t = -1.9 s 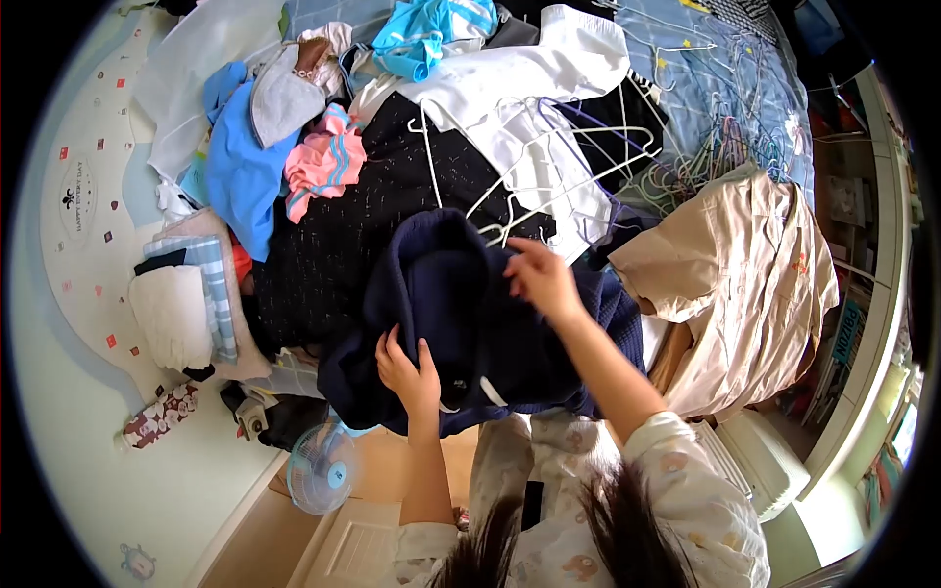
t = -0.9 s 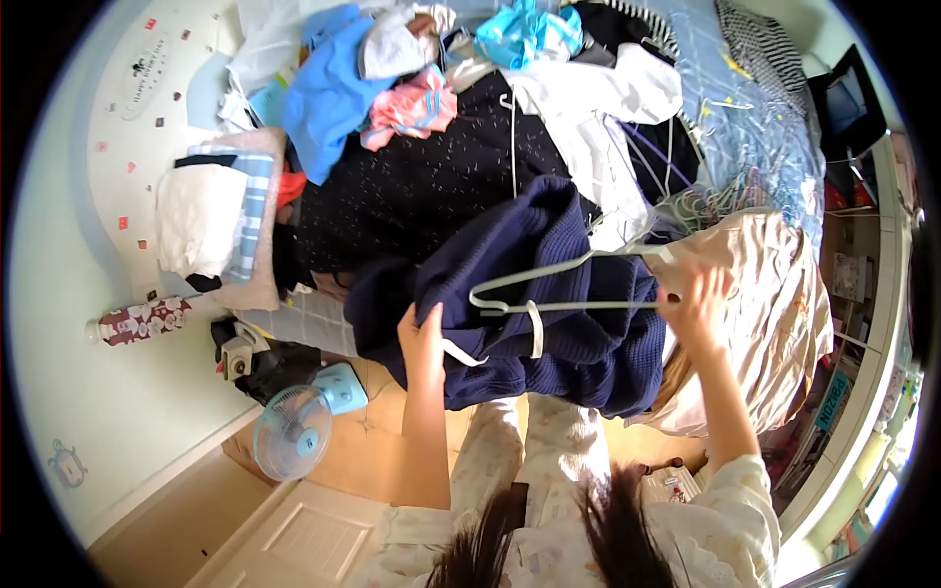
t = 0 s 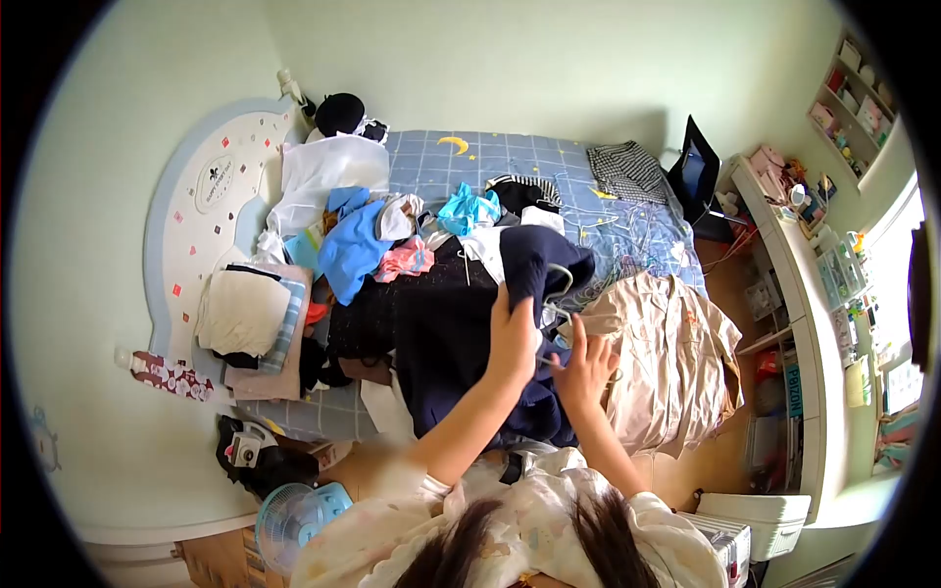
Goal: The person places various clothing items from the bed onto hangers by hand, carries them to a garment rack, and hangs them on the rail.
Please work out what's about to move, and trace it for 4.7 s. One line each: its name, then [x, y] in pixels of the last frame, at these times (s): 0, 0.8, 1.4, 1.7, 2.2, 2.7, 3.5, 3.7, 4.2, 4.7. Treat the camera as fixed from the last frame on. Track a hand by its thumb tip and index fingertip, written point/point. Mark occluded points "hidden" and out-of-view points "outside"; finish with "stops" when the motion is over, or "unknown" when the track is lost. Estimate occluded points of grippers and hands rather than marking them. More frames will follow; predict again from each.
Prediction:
navy hooded cardigan: [478, 338] [503, 314] [479, 351] [519, 325] [560, 296] [511, 345] [555, 401] [591, 415] [706, 466] [719, 489]
pale green hanger: [553, 312] [532, 236] [506, 290] [501, 308] [482, 188] [550, 246] [657, 248] [690, 247] [798, 326] [793, 439]
left hand: [533, 294]/[529, 276] [472, 256]/[473, 250] [418, 292]/[416, 276] [424, 317]/[428, 301] [452, 252]/[457, 232] [431, 267]/[432, 256] [473, 385]/[436, 356] [572, 446]/[542, 412] [745, 515]/[744, 512] [742, 524]/[763, 512]
right hand: [557, 358]/[579, 317] [585, 304]/[604, 283] [572, 348]/[570, 329] [656, 314]/[659, 310] [692, 315]/[729, 225] [665, 348]/[674, 323] [763, 406]/[780, 377] [786, 439]/[803, 415] [829, 512]/[840, 497] [824, 512]/[831, 507]

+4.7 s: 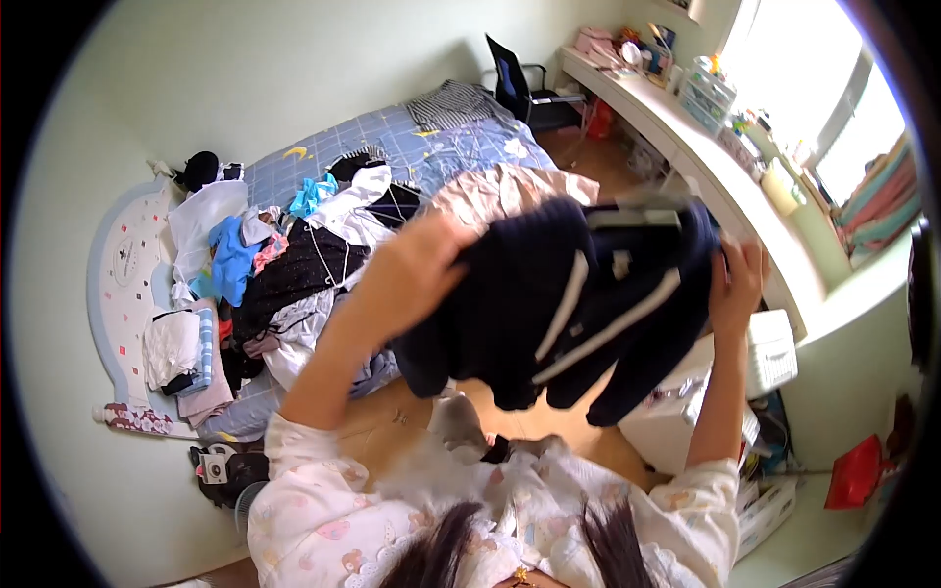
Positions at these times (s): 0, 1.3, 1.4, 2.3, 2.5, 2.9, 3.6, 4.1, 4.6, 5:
navy hooded cardigan: [566, 301] [531, 254] stops
pale green hanger: [640, 215] [496, 167] stops
black speckled top: [275, 210] [275, 210] [275, 210] [275, 210] [236, 238] [230, 251] [234, 260] [239, 269] [253, 323] [255, 321]
left hand: [465, 267]/[467, 235] [350, 307]/[337, 284] [351, 322]/[338, 298] [282, 315]/[273, 298] [281, 304]/[276, 293] [285, 267]/[285, 267] [239, 319]/[250, 300] [247, 274]/[266, 261] [193, 335]/[211, 309] [222, 356]/[226, 361]
right hand: [717, 251]/[721, 237] [493, 226]/[490, 223] [471, 236]/[466, 235] [355, 290]/[353, 293] [347, 291]/[345, 294] [302, 257]/[297, 282] [335, 242]/[317, 250] [360, 280]/[368, 238] [374, 249]/[358, 251] [294, 209]/[293, 189]

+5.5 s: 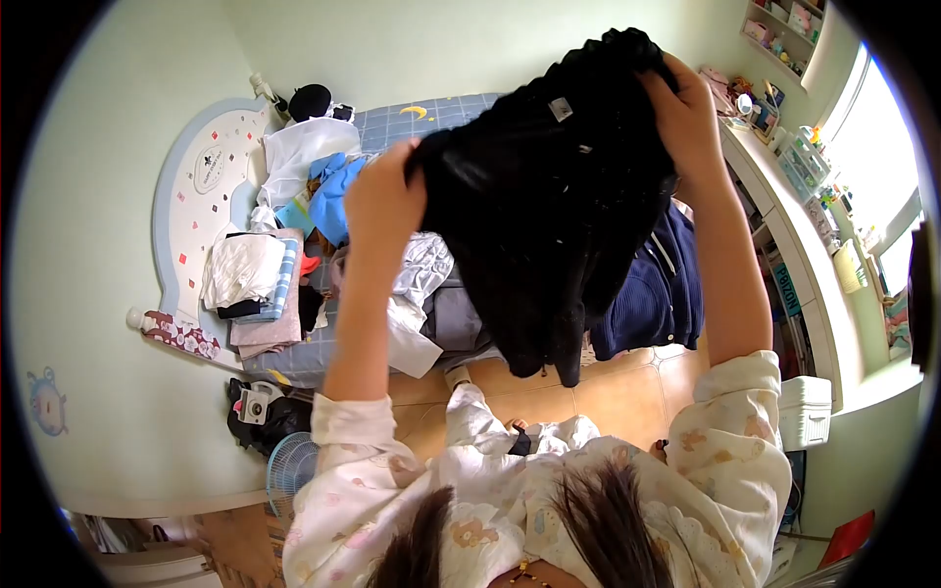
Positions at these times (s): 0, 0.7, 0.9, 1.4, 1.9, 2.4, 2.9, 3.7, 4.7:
black speckled top: [544, 206] [514, 270] [463, 304] [402, 194] [431, 191] [435, 193] [426, 204] [411, 236] [430, 265]
white hanger: [472, 233] [472, 233] [472, 233] [472, 233] [472, 233] [483, 230] [459, 236] [464, 235] [427, 210]
left hand: [420, 165]/[414, 145] [393, 250]/[402, 235] [374, 339]/[383, 326] [326, 191]/[323, 180] [377, 204]/[372, 196] [382, 218]/[381, 216] [376, 196]/[367, 195] [413, 192]/[403, 186] [335, 219]/[316, 224]
right hand: [632, 70]/[624, 61] [615, 243]/[609, 209] [568, 306]/[563, 298] [469, 200]/[458, 200] [496, 221]/[491, 222] [502, 237]/[503, 244] [504, 234]/[505, 247] [499, 241]/[515, 255] [549, 164]/[545, 149]

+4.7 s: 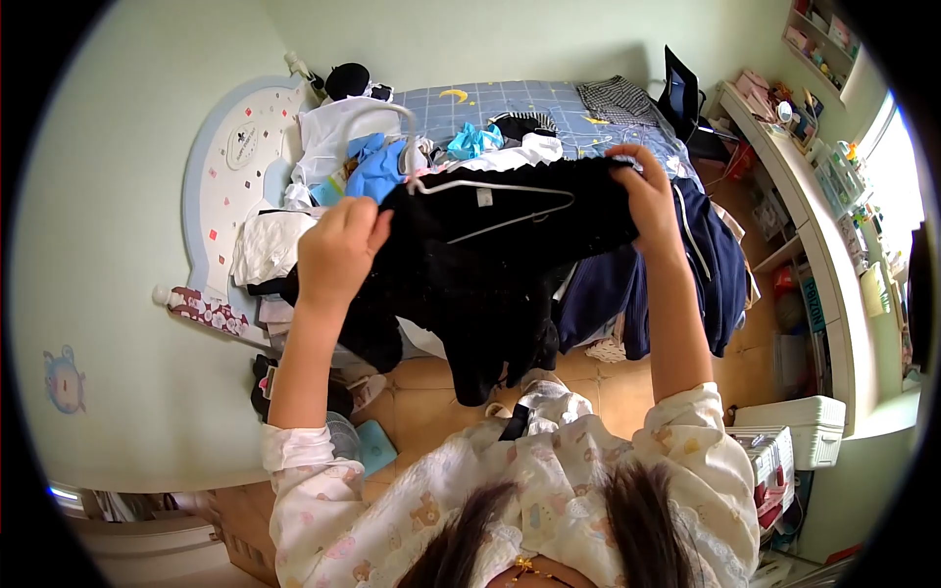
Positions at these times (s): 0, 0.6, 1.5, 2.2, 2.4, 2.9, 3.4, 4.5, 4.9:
black speckled top: [485, 265] [485, 240] [491, 251] [530, 234] [573, 221] [761, 295] [757, 296] [650, 265] [650, 265]
white hanger: [478, 203] [439, 141] [450, 145] [546, 121] [601, 109] [887, 227] [787, 222] [648, 180] [648, 180]
left hand: [388, 212]/[369, 217] [348, 162]/[329, 181] [346, 175]/[327, 198] [427, 153]/[411, 157] [489, 135]/[466, 134] [736, 199]/[737, 171] [729, 190]/[735, 187] [676, 296]/[671, 270] [703, 244]/[692, 226]
right hand: [609, 170]/[606, 154] [577, 155]/[563, 120] [565, 173]/[556, 133] [645, 150]/[644, 130] [723, 168]/[719, 158] [898, 274]/[899, 259] [829, 195]/[827, 188] [729, 287]/[724, 283] [710, 211]/[706, 209]

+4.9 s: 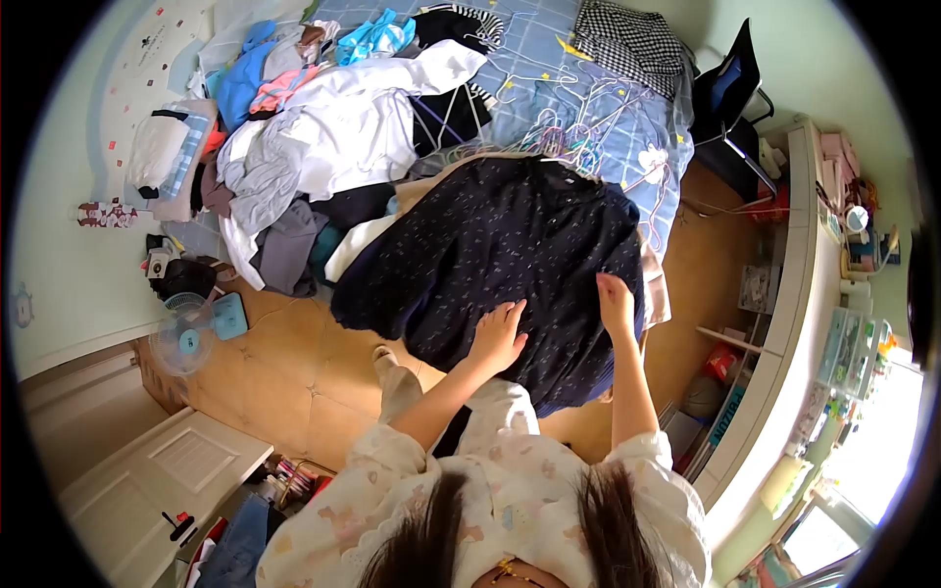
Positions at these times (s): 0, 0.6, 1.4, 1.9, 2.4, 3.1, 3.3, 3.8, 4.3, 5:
navy hooded cardigan: [600, 385] [600, 385] [560, 257] [542, 295] [565, 355] [394, 548] outside outside outside outside
pale green hanger: [581, 181] [581, 181] [556, 261] [529, 305] [499, 313] [338, 531] [327, 574] outside outside outside
black speckled top: [507, 272] [465, 263] [430, 287] [409, 293] [415, 285] [326, 460] [327, 517] [324, 587] outside outside
white hanger: [566, 169] [553, 198] [528, 280] [508, 316] [484, 330] [343, 507] [331, 550] outside outside outside
beige shirt: [426, 187] [426, 187] [426, 187] [511, 217] [521, 258] [312, 422] [297, 490] [280, 571] outside outside
purple hanger: hidden hidden [602, 139] [577, 170] [519, 275] [320, 583] outside outside outside outside
left hand: [522, 335]/[520, 301] [592, 220]/[575, 204] [565, 248]/[575, 247] [540, 290]/[552, 304] [524, 309]/[535, 293] [357, 566]/[343, 555] outside outside outside outside
right hand: [600, 283]/[599, 275] [601, 198]/[600, 192] [600, 223]/[589, 222] [595, 190]/[601, 186] [573, 308]/[578, 302] [403, 574]/[386, 570] outside outside outside outside

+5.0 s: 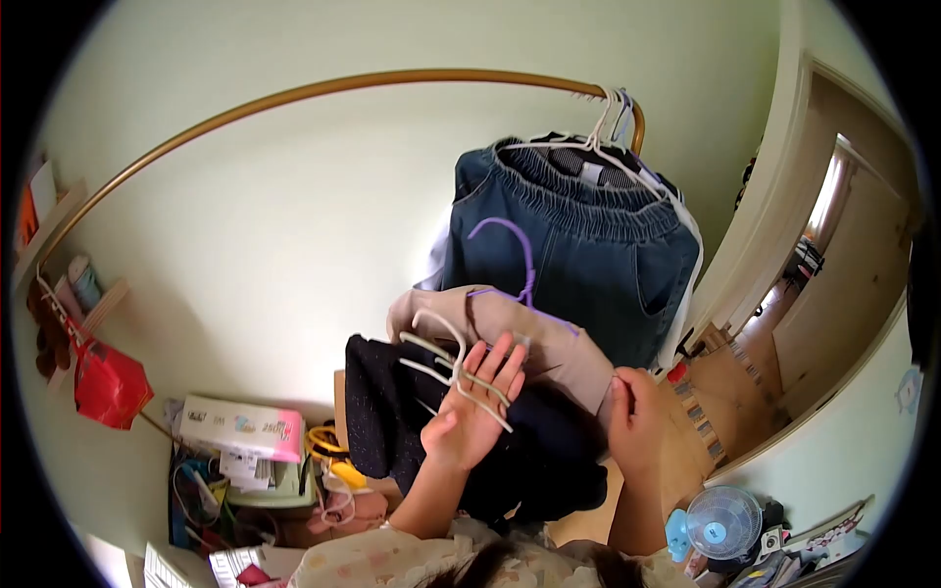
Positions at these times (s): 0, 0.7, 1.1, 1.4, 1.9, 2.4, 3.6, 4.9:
navy hooded cardigan: [544, 448] [542, 355] [554, 327] [547, 327] [544, 333] [531, 333] [505, 237] [453, 138]
pale green hanger: [448, 360] [459, 291] [483, 268] [489, 272] [493, 264] [476, 260] [546, 102] [541, 130]
black speckled top: [404, 419] [409, 334] [435, 308] [440, 308] [433, 318] [417, 328] [373, 345] [479, 259]
white hanger: [453, 385] [459, 308] [481, 278] [489, 284] [483, 291] [473, 293] [425, 312] [501, 166]
beige shirt: [522, 338] [547, 256] [551, 239] stops
purple hanger: [525, 298] [578, 148] [574, 139] stops
left hand: [455, 415]/[485, 339] [465, 330]/[479, 275] [512, 285]/[495, 245] [530, 294]/[507, 250] [524, 297]/[509, 256] [514, 306]/[499, 257] [455, 322]/[462, 282] [459, 320]/[468, 270]
right hand: [621, 381]/[619, 377] [653, 204]/[653, 198] [572, 309]/[572, 284] [553, 321]/[560, 310] [561, 307]/[568, 295] [546, 302]/[549, 288] [608, 146]/[595, 126] [582, 224]/[561, 185]

